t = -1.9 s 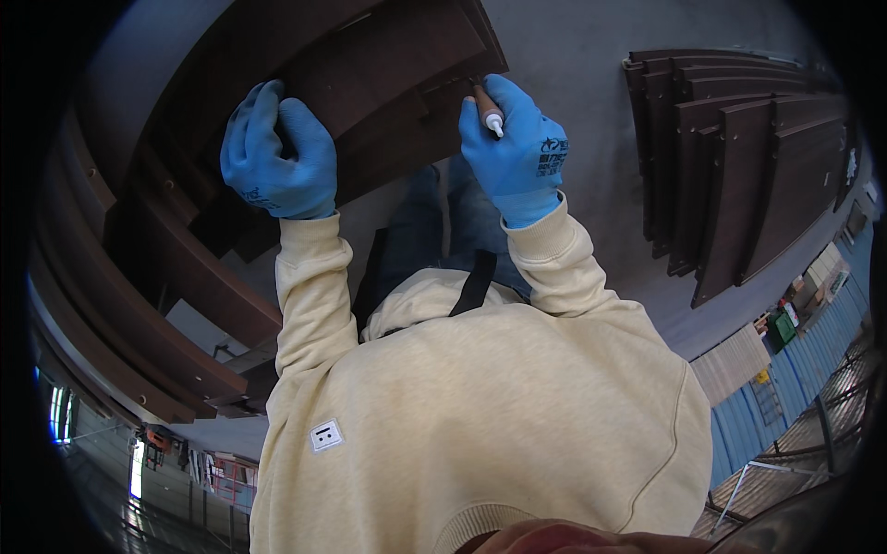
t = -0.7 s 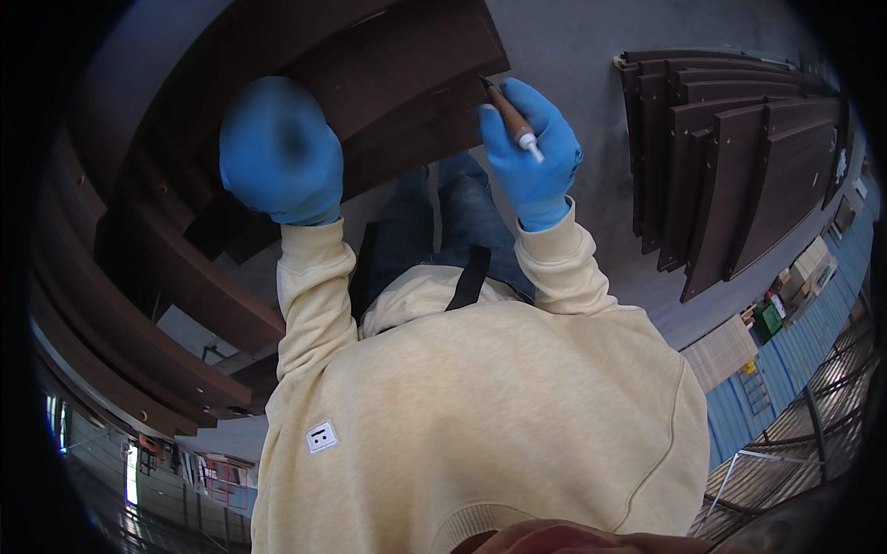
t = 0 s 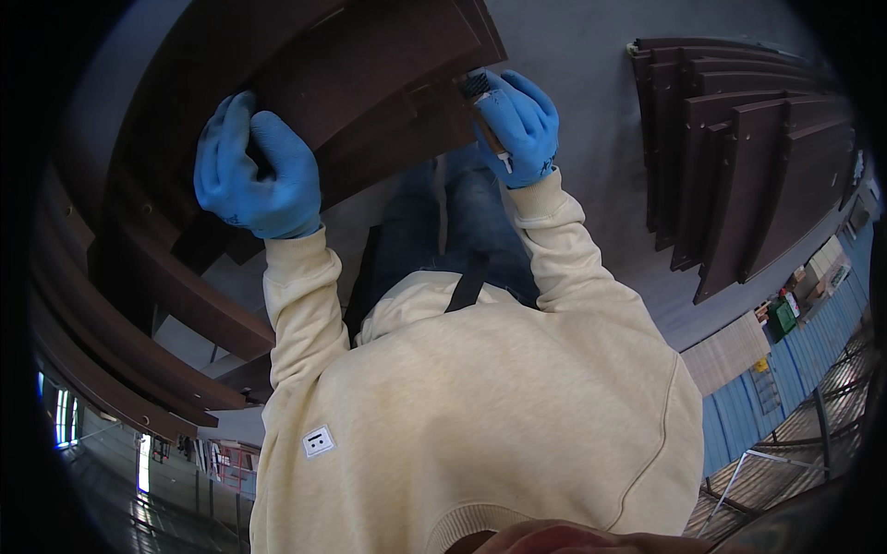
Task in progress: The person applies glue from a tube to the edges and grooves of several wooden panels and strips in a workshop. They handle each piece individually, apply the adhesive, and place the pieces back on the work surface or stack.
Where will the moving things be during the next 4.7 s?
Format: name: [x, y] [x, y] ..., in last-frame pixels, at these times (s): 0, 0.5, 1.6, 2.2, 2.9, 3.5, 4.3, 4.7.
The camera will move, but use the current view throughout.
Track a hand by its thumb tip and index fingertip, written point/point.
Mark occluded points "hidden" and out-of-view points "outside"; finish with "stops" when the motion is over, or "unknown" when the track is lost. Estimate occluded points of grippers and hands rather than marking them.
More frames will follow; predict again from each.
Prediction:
brown glue tube with white nozzle: [488, 130] [482, 127] [487, 110] [566, 88] [480, 103] [478, 100] [462, 158] [462, 160]
right hand: [473, 110]/[469, 97] [466, 111]/[463, 99] [452, 110]/[466, 86] [528, 78]/[541, 62] [462, 107]/[453, 88] [461, 101]/[455, 86] [445, 139]/[444, 116] [443, 144]/[444, 128]

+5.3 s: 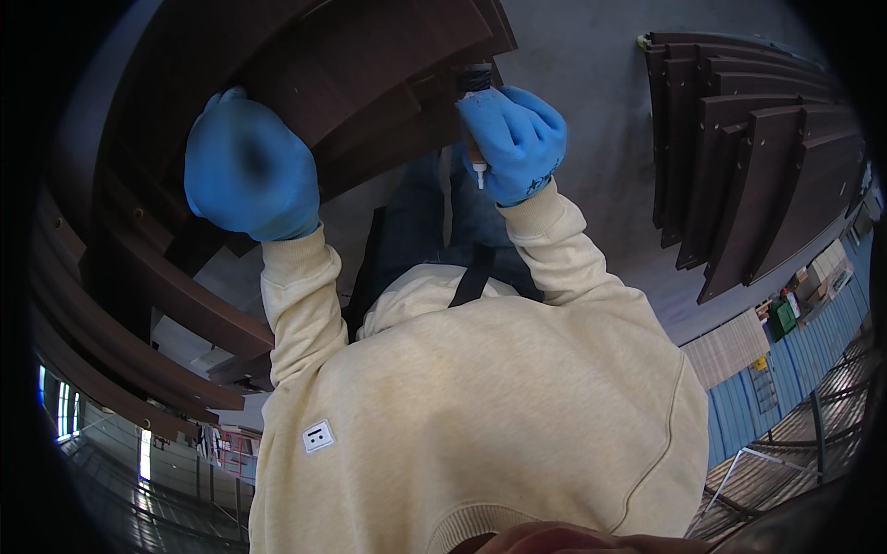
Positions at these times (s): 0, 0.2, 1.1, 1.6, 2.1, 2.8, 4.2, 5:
brown glue tube with white nozzle: [474, 132] [459, 136] [474, 137] [445, 116] [442, 120] [580, 82] [491, 85] [513, 76]
right hand: [460, 123]/[451, 101] [451, 119]/[438, 103] [462, 121]/[462, 99] [439, 105]/[448, 90] [419, 117]/[423, 91] [548, 71]/[551, 56] [466, 84]/[462, 68] [483, 74]/[487, 58]

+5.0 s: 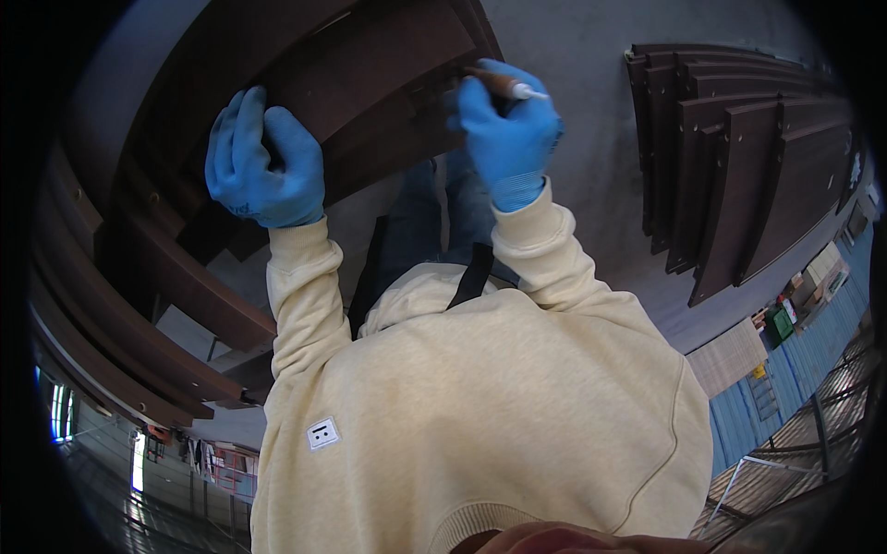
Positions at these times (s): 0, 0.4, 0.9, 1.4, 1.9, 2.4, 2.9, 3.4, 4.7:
brown glue tube with white nozzle: [499, 84] [553, 88] [490, 96] [494, 92] [500, 110] [512, 108] [544, 86] [545, 86] [471, 102]
right hand: [473, 83]/[477, 69] [525, 78]/[533, 62] [495, 104]/[468, 83] [494, 94]/[476, 73] [480, 106]/[480, 83] [488, 102]/[492, 80] [511, 79]/[514, 66] [518, 82]/[522, 65] [439, 107]/[450, 78]

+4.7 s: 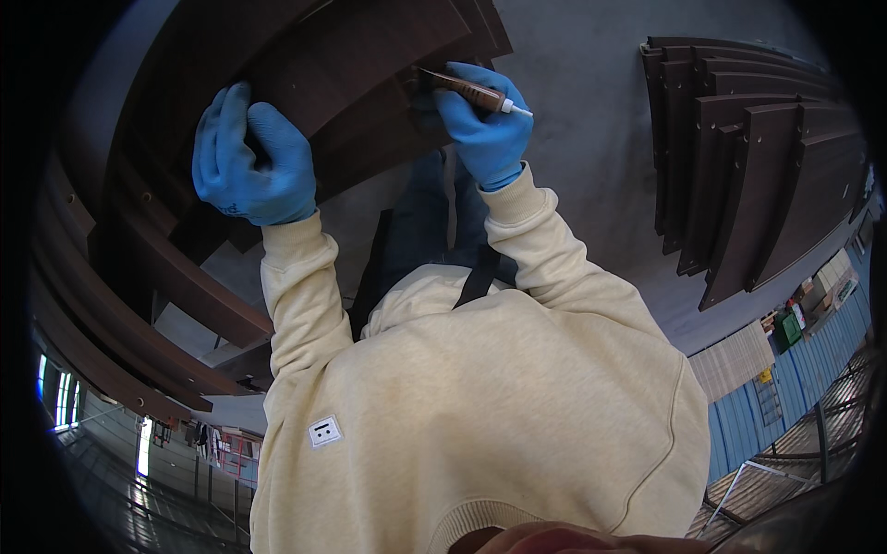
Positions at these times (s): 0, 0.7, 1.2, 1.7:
brown glue tube with white nozzle: [473, 91] [482, 144] [474, 174] [462, 135]
left hand: [249, 102]/[249, 86] [254, 116]/[249, 101] [430, 140]/[439, 131] [429, 124]/[431, 114]
right hand: [439, 96]/[450, 66] [453, 142]/[462, 111] [460, 163]/[443, 133] [465, 155]/[463, 110]

